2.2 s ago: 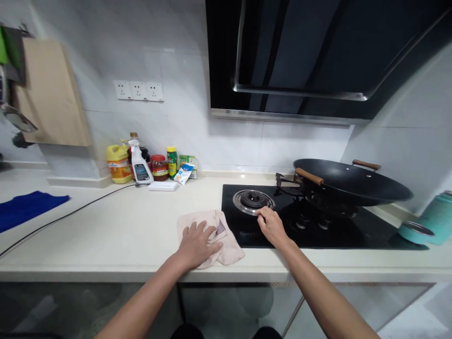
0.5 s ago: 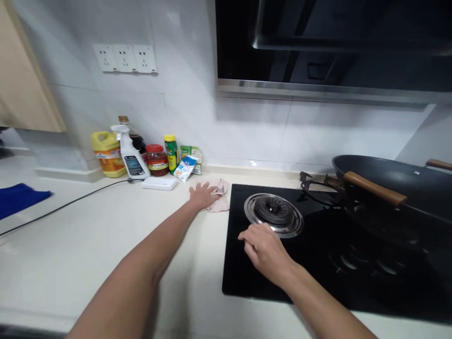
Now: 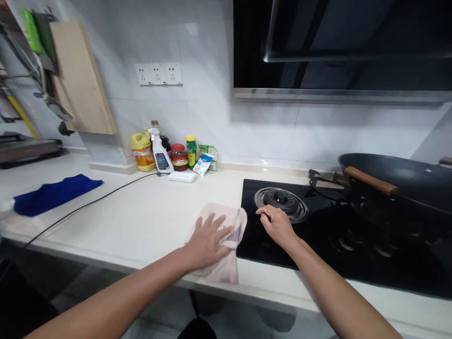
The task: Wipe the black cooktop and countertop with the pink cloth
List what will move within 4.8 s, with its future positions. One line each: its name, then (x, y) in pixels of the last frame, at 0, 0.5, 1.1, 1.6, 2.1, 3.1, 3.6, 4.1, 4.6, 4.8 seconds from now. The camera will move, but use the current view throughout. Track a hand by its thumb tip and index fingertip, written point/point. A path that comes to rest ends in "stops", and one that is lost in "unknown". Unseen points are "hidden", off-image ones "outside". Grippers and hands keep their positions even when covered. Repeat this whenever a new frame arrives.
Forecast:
pink cloth: (220, 240) (220, 209) (203, 200) (150, 214) (222, 245) (114, 245) (207, 271) (240, 277) (251, 246) (247, 216)
left hand: (227, 250)/(233, 230) (225, 213)/(225, 199) (205, 201)/(206, 192) (157, 212)/(152, 204) (230, 251)/(228, 229) (122, 242)/(115, 241) (218, 292)/(215, 274) (242, 290)/(247, 275) (263, 257)/(260, 231) (258, 220)/(254, 205)
right hand: (263, 215)/(256, 216) (259, 219)/(251, 220) (260, 220)/(253, 222) (262, 219)/(255, 220) (268, 214)/(260, 214) (270, 211)/(262, 211) (270, 211)/(262, 211) (272, 211)/(264, 211) (281, 203)/(274, 201) (284, 202)/(274, 200)

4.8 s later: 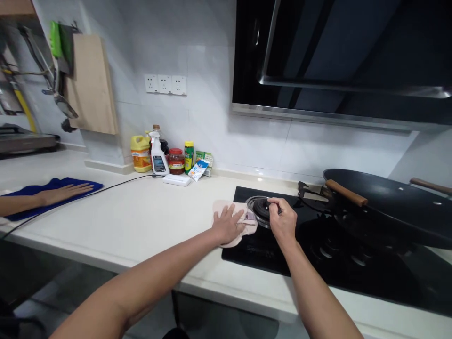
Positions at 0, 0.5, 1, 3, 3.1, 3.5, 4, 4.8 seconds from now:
pink cloth: (236, 220) (243, 194) (242, 203) (258, 196) (252, 197) (251, 222) (300, 249) (294, 235)
left hand: (246, 225)/(244, 211) (249, 193)/(247, 186) (249, 208)/(247, 199) (236, 220)/(238, 220) (233, 214)/(236, 214) (224, 205)/(227, 208) (229, 206)/(231, 210) (234, 213)/(233, 219)
right hand: (270, 207)/(261, 205) (236, 224)/(231, 225) (270, 200)/(263, 198) (244, 190)/(246, 188) (238, 191)/(240, 188) (233, 219)/(237, 214) (283, 242)/(285, 233) (292, 219)/(290, 219)

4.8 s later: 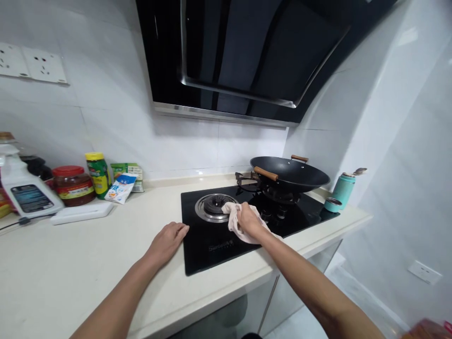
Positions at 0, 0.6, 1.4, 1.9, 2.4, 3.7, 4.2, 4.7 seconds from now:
pink cloth: (244, 222) (249, 209) (223, 240) (300, 241) (306, 216) (272, 204) (254, 199) (245, 211)
left hand: (188, 227)/(188, 234) (191, 228)/(191, 233) (188, 227)/(185, 235) (190, 231)/(188, 236) (192, 231)/(189, 233) stops
right hand: (239, 210)/(238, 209) (234, 205)/(239, 202) (212, 243)/(213, 229) (296, 233)/(294, 226) (300, 208)/(301, 206) (267, 202)/(267, 199) (247, 197)/(246, 194) (237, 213)/(238, 207)

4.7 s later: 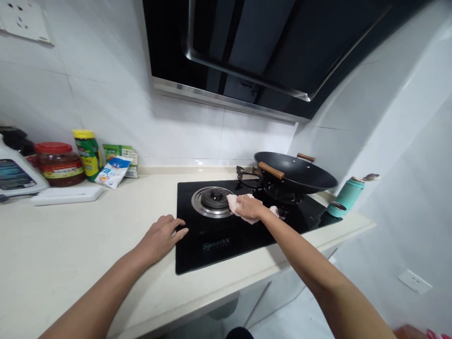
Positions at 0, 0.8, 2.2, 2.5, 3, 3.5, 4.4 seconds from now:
pink cloth: (244, 208) (263, 232) (293, 227) (279, 223) (262, 206) (262, 214) (260, 235)
right hand: (236, 210)/(237, 203) (251, 244)/(254, 235) (275, 213)/(272, 213) (265, 205)/(268, 207) (252, 194)/(255, 196) unknown

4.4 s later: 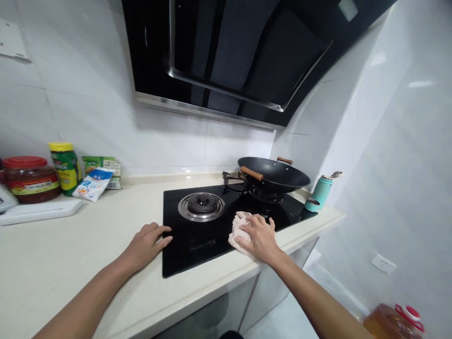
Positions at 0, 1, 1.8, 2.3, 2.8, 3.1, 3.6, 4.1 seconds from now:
pink cloth: (244, 234) (287, 213) (217, 257) (301, 225) (250, 255) (173, 296) (194, 249) (206, 250)
left hand: (171, 236)/(170, 232) (172, 235)/(171, 231) (171, 234)/(170, 230) (173, 235)/(171, 231) (174, 234)/(174, 234) (172, 231)/(172, 237) (162, 221)/(169, 228) (163, 223)/(169, 229)
right hand: (235, 239)/(238, 232) (280, 205)/(289, 206) (208, 274)/(215, 243) (297, 224)/(306, 222) (240, 254)/(248, 244) (138, 311)/(161, 278) (197, 226)/(191, 230) (206, 236)/(212, 221)

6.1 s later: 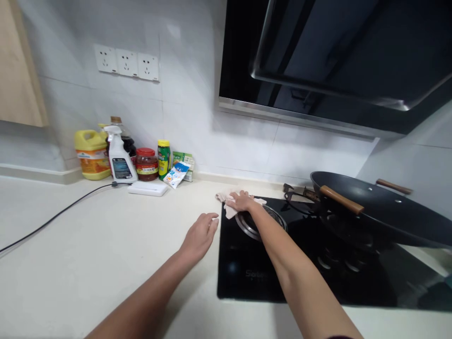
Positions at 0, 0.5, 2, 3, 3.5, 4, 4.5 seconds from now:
pink cloth: (236, 203) (233, 237) (212, 315) (213, 212) (200, 206) (135, 231) (91, 261)
left hand: (217, 220)/(220, 217) (211, 218)/(214, 222) (245, 315)/(237, 277) (231, 207)/(223, 198) (212, 200)/(207, 193) (152, 218)/(147, 209) (123, 236)/(112, 227)
right hand: (225, 202)/(230, 194) (218, 252)/(220, 231) (277, 257)/(269, 255) (223, 253)/(217, 257) (232, 247)/(225, 250) (237, 241)/(231, 243) (237, 236)/(231, 238)

